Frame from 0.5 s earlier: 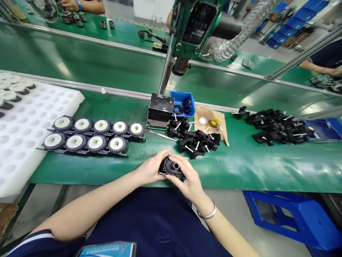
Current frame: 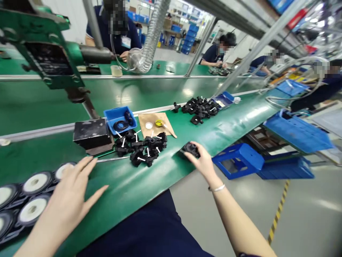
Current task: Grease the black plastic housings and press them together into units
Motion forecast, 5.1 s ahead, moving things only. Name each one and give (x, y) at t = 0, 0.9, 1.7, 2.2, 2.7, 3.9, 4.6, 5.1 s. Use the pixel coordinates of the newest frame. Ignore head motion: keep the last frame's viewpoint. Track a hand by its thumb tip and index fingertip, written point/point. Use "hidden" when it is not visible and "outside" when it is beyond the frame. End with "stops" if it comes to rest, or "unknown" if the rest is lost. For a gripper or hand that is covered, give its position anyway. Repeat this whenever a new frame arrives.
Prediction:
assembled black plastic pump unit: (191, 150) (231, 114) stops
black housing with white rotor: (64, 172) (112, 186) (108, 190) (100, 195) (89, 203) (92, 200) (98, 190) (79, 118)
black cover with white shaft: hidden (178, 137) (115, 170) (108, 187) (111, 188) (113, 188) (110, 179) (87, 109)
press lever with red knob: (92, 21) (92, 21) (92, 21) (92, 21) (92, 21) (92, 21) (92, 21) outside
left hand: (105, 184)/(99, 159) (120, 193)/(122, 170) (121, 198)/(106, 169) (121, 198)/(109, 170) (118, 197)/(112, 179) (118, 197)/(113, 180) (111, 190)/(102, 173) (97, 123)/(82, 108)
right hand: (187, 152)/(192, 143) (179, 136)/(176, 130) (115, 168)/(115, 164) (110, 191)/(102, 183) (112, 192)/(106, 186) (112, 192)/(109, 185) (103, 184)/(103, 165) unknown

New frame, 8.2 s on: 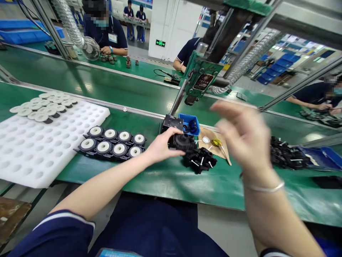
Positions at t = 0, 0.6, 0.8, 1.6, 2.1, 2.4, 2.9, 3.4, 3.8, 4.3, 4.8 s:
black housing with white rotor: (178, 143) (167, 167) (167, 168) (167, 168) (166, 169) (166, 169) (171, 169) (167, 167) stops
black cover with white shaft: (184, 141) (174, 165) (175, 166) (175, 166) (174, 167) (174, 166) (190, 157) (174, 166) stops
left hand: (183, 153)/(180, 134) (174, 178)/(171, 150) (174, 180)/(171, 151) (174, 179)/(173, 155) (174, 177)/(175, 159) (174, 178)/(174, 159) (173, 179)/(172, 159) (175, 178)/(174, 159) (174, 178)/(175, 162) stops
right hand: (220, 123)/(220, 105) (172, 166)/(169, 162) (177, 163)/(173, 160) (172, 168)/(170, 161) (173, 169)/(175, 162) (173, 169)/(175, 162) (194, 155)/(196, 154) (172, 170)/(174, 162) stops

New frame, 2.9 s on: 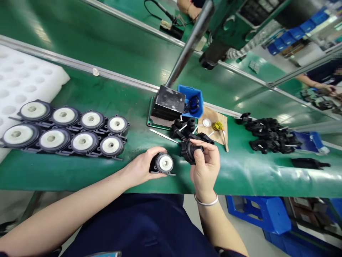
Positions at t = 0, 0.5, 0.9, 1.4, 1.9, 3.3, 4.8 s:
black housing with white rotor: (164, 163) (157, 164) (157, 166) (157, 168) (157, 167) (185, 87) (188, 84)
black cover with white shaft: (191, 151) (167, 163) (168, 164) (168, 165) (169, 165) (194, 80) (198, 77)
left hand: (165, 176)/(165, 151) (167, 175)/(168, 153) (166, 176)/(169, 157) (166, 175)/(169, 158) (166, 175)/(169, 159) (194, 101)/(184, 76) (191, 101)/(183, 76)
right hand: (196, 151)/(199, 148) (164, 168)/(167, 160) stops

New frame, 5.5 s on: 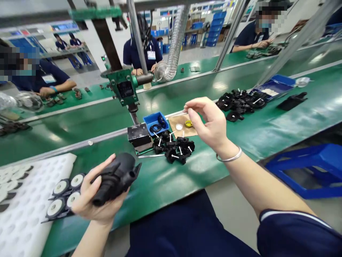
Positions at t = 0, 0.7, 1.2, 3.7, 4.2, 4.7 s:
black housing with white rotor: (112, 182) (168, 182) (170, 181) (274, 119) (285, 109) (285, 109)
black cover with white shaft: (127, 169) (170, 179) (171, 177) (285, 112) (294, 104) (294, 104)
left hand: (133, 182)/(117, 173) (168, 190)/(156, 164) (168, 188)/(158, 167) unknown
right hand: (189, 114)/(185, 108) (161, 189)/(153, 174) (162, 187)/(154, 173) (284, 106)/(287, 102) (290, 104)/(317, 101) (248, 130)/(252, 126)

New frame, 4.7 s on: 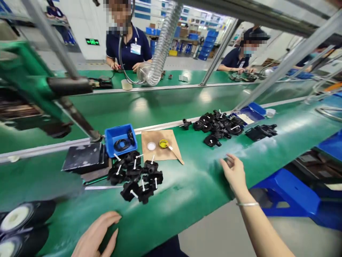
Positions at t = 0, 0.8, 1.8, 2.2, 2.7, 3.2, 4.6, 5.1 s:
black housing with white rotor: (24, 243) (20, 238) (94, 217) (94, 219) (94, 220) (88, 225) (85, 231) (79, 237)
black cover with white shaft: hidden (164, 179) (100, 198) (88, 200) (67, 220) (63, 234) (78, 229) (67, 242)
right hand: (221, 159)/(225, 154) (168, 170)/(168, 169) (113, 186)/(102, 179) (93, 189)/(88, 189) (65, 219)/(71, 208) (66, 238)/(56, 229) (71, 237)/(71, 229) (52, 239)/(55, 208)

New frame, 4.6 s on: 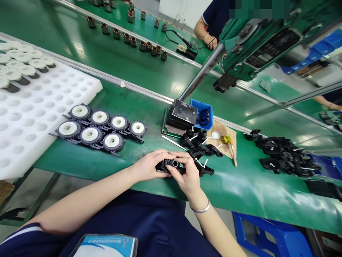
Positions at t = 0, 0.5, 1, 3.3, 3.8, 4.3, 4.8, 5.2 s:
black housing with white rotor: (163, 166) (170, 171) (199, 106) hidden (202, 106) (203, 104) (205, 105) (199, 124)
black cover with white shaft: (173, 164) (180, 169) (207, 101) hidden (211, 101) (211, 98) (213, 101) (210, 123)
left hand: (169, 174)/(174, 159) (176, 177)/(181, 158) (206, 119)/(203, 98) unknown
right hand: (170, 166)/(176, 162) (189, 164)/(195, 146) unknown

